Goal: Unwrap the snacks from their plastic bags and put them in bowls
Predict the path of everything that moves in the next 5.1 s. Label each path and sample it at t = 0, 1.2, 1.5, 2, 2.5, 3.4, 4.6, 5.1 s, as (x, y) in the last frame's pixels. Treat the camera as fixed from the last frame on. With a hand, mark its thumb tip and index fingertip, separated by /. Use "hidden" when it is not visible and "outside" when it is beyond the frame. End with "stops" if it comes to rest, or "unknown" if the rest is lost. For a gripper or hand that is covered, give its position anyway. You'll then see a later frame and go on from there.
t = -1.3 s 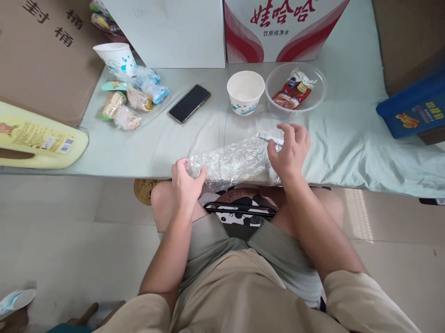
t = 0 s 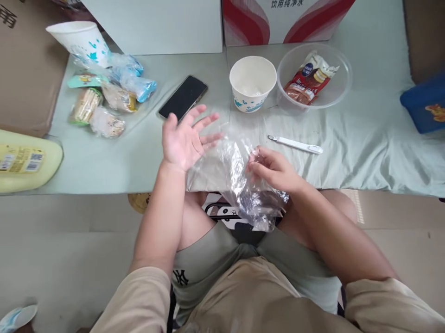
clear plastic wrap: (238, 181) (254, 153) (254, 151) (247, 155) (245, 159) (252, 152) (249, 142) (251, 144)
left hand: (200, 110)/(210, 113) (238, 141)/(231, 141) (235, 145)/(232, 148) (232, 144)/(228, 137) (239, 145)/(232, 132) (240, 136)/(233, 142) (239, 139)/(233, 139) (232, 139)/(226, 136)
right hand: (248, 164)/(252, 165) (268, 142)/(268, 151) (264, 146)/(263, 138) (273, 152)/(265, 158) (258, 158)/(251, 139) (271, 134)/(274, 143) (262, 144)/(260, 149) (272, 140)/(268, 136)

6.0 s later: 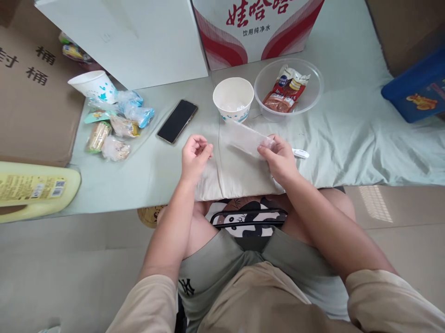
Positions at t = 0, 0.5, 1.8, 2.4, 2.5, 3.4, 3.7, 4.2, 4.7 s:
clear plastic wrap: (247, 140) (240, 145) (244, 147) (242, 144) (244, 145) (249, 145) (246, 152) (243, 161) (244, 152)
left hand: (216, 145)/(207, 143) (241, 157)/(239, 146) (229, 148)/(227, 158) (229, 148)/(231, 150) (230, 149)/(233, 151) (237, 153)/(233, 153) (236, 155)/(225, 147) (242, 158)/(231, 145) (243, 158)/(238, 156)
right hand: (255, 148)/(263, 149) (244, 156)/(245, 160) (245, 154)/(251, 138) (242, 161)/(245, 141) (243, 161)/(244, 145) (250, 146)/(252, 148) (245, 154)/(254, 135) (249, 151)/(248, 144) (247, 150)/(250, 140)

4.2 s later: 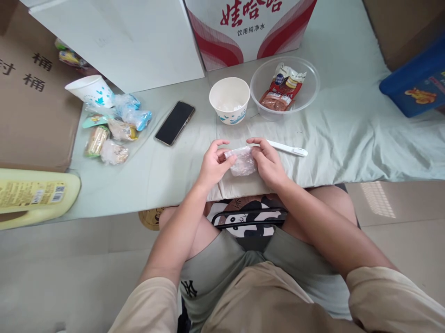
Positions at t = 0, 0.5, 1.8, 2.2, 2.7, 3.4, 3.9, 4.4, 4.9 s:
clear plastic wrap: (241, 161) (242, 152) (233, 104) stops
blue snack packet: (138, 118) (138, 118) (138, 118) (138, 118) (140, 120) (240, 156) (239, 142) (243, 152) (236, 152)
clear plastic wrap: (136, 117) (136, 117) (136, 117) (136, 117) (139, 119) (241, 152) (239, 142) (243, 153) (236, 153)
left hand: (240, 158)/(229, 145) (241, 158)/(236, 156) (237, 100)/(234, 94) (126, 90)/(126, 92) (150, 125)/(138, 119) (220, 161)/(228, 157) (234, 155)/(224, 137) (232, 160)/(229, 152) (239, 164)/(232, 142)
right hand: (247, 150)/(246, 143) (245, 150)/(248, 139) (252, 148)/(247, 143) (246, 155)/(242, 152) (243, 158)/(239, 155) (255, 142)/(247, 138) (250, 147)/(244, 138) (252, 147)/(245, 155) (244, 154)/(246, 135)

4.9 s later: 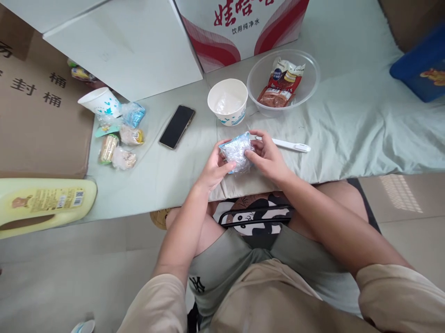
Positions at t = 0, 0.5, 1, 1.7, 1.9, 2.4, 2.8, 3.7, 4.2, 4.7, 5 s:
white utility knife: (285, 144) (279, 143) (239, 158) (241, 160) (245, 160) (275, 145) stops
blue snack packet: (236, 152) (207, 139) (228, 143) (215, 140) (198, 135) (229, 149) (235, 157) (233, 149) (229, 155) (231, 158) (238, 158)
clear plastic wrap: (236, 153) (207, 139) (230, 142) (214, 139) (198, 134) (225, 146) (226, 156) (221, 148) (223, 157) (236, 159) (229, 171)
left hand: (239, 164)/(232, 142) (213, 148)/(196, 134) (234, 155)/(217, 139) (217, 149)/(203, 137) (202, 143)/(189, 132) (210, 147)/(214, 143) (219, 151)/(216, 148) (209, 154)/(207, 153) (194, 154)/(195, 149) (217, 162)/(215, 159) (212, 154)/(209, 157)
right hand: (244, 153)/(246, 134) (269, 144)/(271, 139) (233, 159)/(237, 157) (232, 162)/(241, 161) (238, 159)/(241, 158) (261, 149)/(254, 141) (237, 165)/(234, 146) (251, 152)/(249, 151) (247, 168)/(252, 175) (245, 166)/(236, 154) (247, 163)/(232, 149)

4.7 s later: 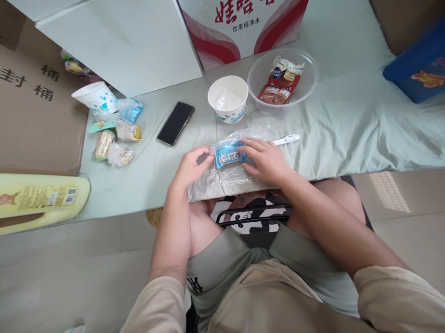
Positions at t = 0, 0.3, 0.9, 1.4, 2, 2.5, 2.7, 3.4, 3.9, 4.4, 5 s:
blue snack packet: (230, 154) (238, 155) (293, 100) (296, 87) stops
clear plastic wrap: (235, 155) (229, 167) (241, 162) (242, 158) (239, 154) (233, 166) (242, 169) (239, 180) (233, 192) (231, 194) (234, 165)
left hand: (217, 158)/(214, 156) (212, 149)/(208, 153) (205, 145)/(203, 150) (206, 145)/(205, 150) (206, 145)/(204, 148) (174, 137)/(171, 137) (229, 196)/(228, 178) (203, 214)/(197, 201) (190, 191)/(190, 197) (197, 196)/(199, 197) (187, 166)/(185, 166)
right hand: (245, 163)/(235, 151) (247, 160)/(232, 145) (304, 109)/(286, 91) (300, 71)/(312, 79) (282, 156)/(268, 138) (285, 187)/(285, 190) (281, 187)/(282, 191) (274, 190)/(275, 192) (282, 176)/(273, 184) (275, 186)/(274, 193) (287, 153)/(285, 150)

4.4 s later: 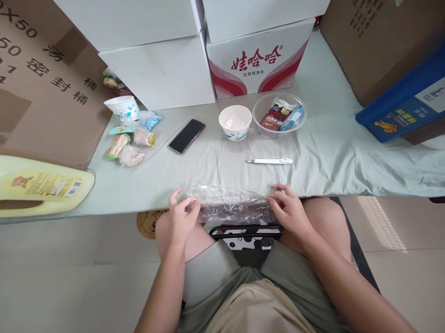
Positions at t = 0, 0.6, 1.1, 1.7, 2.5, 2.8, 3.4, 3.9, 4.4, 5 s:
clear plastic wrap: (229, 202) (236, 174) (234, 170) (240, 176) (237, 178) (235, 182) (230, 190) (230, 195) (242, 169) (244, 169)
left hand: (198, 201)/(199, 202) (196, 169)/(193, 170) (204, 166)/(197, 160) (210, 171)/(209, 170) (207, 167)/(203, 165) (205, 171)/(201, 170) (208, 172)/(201, 160) (222, 181)/(217, 162) (236, 174)/(238, 171) (227, 180)/(230, 175)
right hand: (270, 198)/(269, 205) (280, 167)/(279, 166) (267, 168)/(273, 151) (271, 163)/(272, 154) (273, 165)/(276, 166) (275, 167)/(276, 161) (272, 192)/(258, 173) (240, 193)/(239, 193) (246, 164)/(250, 163) (253, 172)/(249, 173)

